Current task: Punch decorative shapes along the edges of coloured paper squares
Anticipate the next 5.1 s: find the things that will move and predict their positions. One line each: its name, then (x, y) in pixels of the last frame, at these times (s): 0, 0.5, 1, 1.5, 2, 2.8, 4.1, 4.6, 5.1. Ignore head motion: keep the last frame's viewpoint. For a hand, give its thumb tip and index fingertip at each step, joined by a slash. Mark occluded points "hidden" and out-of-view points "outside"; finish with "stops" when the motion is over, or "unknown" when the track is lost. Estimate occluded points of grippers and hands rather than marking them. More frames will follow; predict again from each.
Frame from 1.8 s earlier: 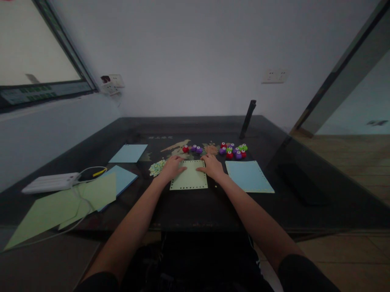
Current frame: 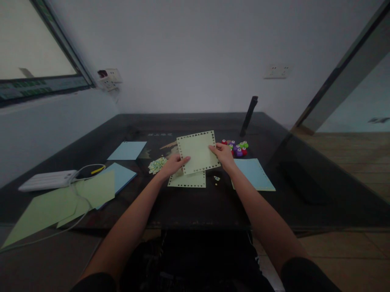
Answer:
light green paper square with punched border: (199, 152) (199, 152) (173, 135) (172, 135) (174, 135) (199, 139) (203, 142) (207, 143) (206, 145)
purple craft punch: (199, 147) (199, 147) (199, 147) (200, 146) (200, 147) (221, 160) (220, 164) stops
left hand: (189, 159)/(189, 163) (192, 165)/(194, 163) (178, 149)/(177, 156) (179, 152)/(179, 153) (180, 153)/(181, 155) (207, 159)/(207, 159) (208, 164)/(208, 166) (209, 166)/(210, 169) (210, 168)/(210, 166)
right hand: (209, 146)/(209, 149) (210, 145)/(210, 148) (206, 146)/(206, 148) (198, 149)/(201, 145) (199, 149)/(201, 147) (221, 161)/(221, 156) (217, 165)/(218, 161) (215, 168)/(219, 163) (215, 169)/(217, 163)

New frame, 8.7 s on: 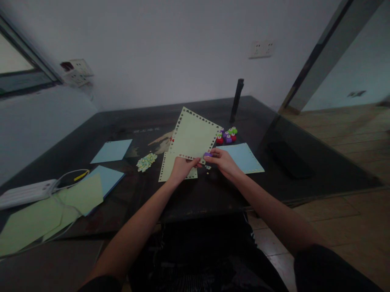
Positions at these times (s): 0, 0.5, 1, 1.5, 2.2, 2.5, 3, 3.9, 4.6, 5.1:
light green paper square with punched border: (195, 134) (195, 134) (195, 134) (195, 135) (193, 136) (188, 135) (186, 135) (186, 135) (187, 136) (200, 137)
purple craft punch: (208, 155) (208, 155) (208, 155) (209, 156) (206, 156) (207, 154) (211, 152) (211, 160) (227, 136) (242, 131)
left hand: (200, 159)/(201, 159) (200, 159)/(200, 159) (200, 159)/(200, 159) (201, 160)/(201, 161) (198, 156)/(200, 162) (196, 155)/(198, 160) (195, 154)/(197, 161) (195, 154)/(196, 163) (193, 155)/(194, 163) (195, 155)/(195, 151)
right hand: (204, 159)/(207, 155) (204, 159)/(208, 155) (205, 159)/(208, 155) (205, 159)/(209, 156) (204, 159)/(205, 153) (205, 157)/(205, 152) (213, 145)/(208, 152) (208, 153)/(213, 163) (223, 139)/(222, 133) (239, 132)/(241, 130)

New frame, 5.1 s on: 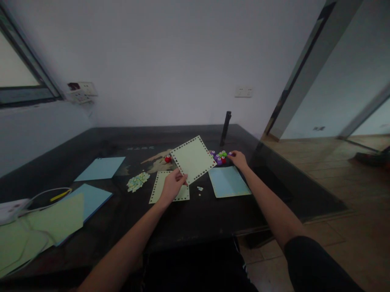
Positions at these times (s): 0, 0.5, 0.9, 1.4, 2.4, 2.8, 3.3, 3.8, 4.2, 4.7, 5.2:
light green paper square with punched border: (194, 159) (198, 160) (202, 162) (208, 162) (229, 179) stops
left hand: (188, 175)/(189, 172) (188, 175)/(187, 177) (190, 176)/(188, 179) (195, 174)/(191, 167) (216, 185)/(218, 183) (216, 187)/(218, 185) (216, 188)/(217, 184) (186, 173)/(189, 173) (161, 172)/(164, 170) (166, 178)/(166, 170) (167, 178)/(166, 171)
right hand: (229, 155)/(230, 154) (228, 153)/(227, 153) (217, 164)/(219, 164) (224, 165)/(226, 164) (242, 179)/(241, 173) (242, 181)/(240, 175) (242, 181)/(241, 177) (226, 165)/(224, 167) (197, 171)/(196, 173) (185, 175)/(186, 168) (187, 172)/(186, 171)

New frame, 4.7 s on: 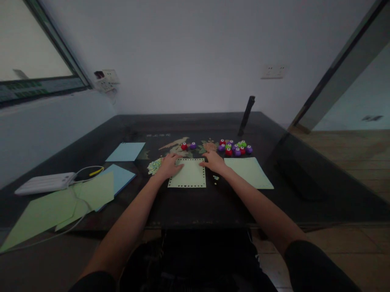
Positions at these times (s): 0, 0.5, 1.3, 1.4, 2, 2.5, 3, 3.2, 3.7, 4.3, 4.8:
light green paper square with punched border: (188, 173) (188, 173) (194, 158) (198, 156) (207, 149) (220, 140) (227, 137) (228, 138) (232, 137) (232, 141) (230, 140)
red craft punch: (184, 147) (184, 147) (184, 147) (184, 147) (184, 147) (184, 147) (183, 146) (185, 146) (183, 147) (202, 158) (206, 159)
left hand: (182, 164)/(183, 157) (183, 165)/(182, 158) (185, 159)/(186, 160) (187, 160)/(188, 162) (193, 161)/(194, 164) (192, 160)/(194, 162) (186, 149)/(184, 142) (189, 149)/(186, 144) (189, 149)/(185, 144) (204, 157)/(205, 155) (210, 163)/(209, 160)
right hand: (200, 164)/(202, 157) (202, 161)/(202, 159) (209, 148)/(212, 149) (214, 144)/(216, 145) (214, 162)/(214, 163) (223, 156)/(222, 155) (226, 155)/(225, 152) (227, 156)/(226, 152) (228, 156)/(228, 153) (227, 159)/(228, 153) (226, 159)/(226, 154)

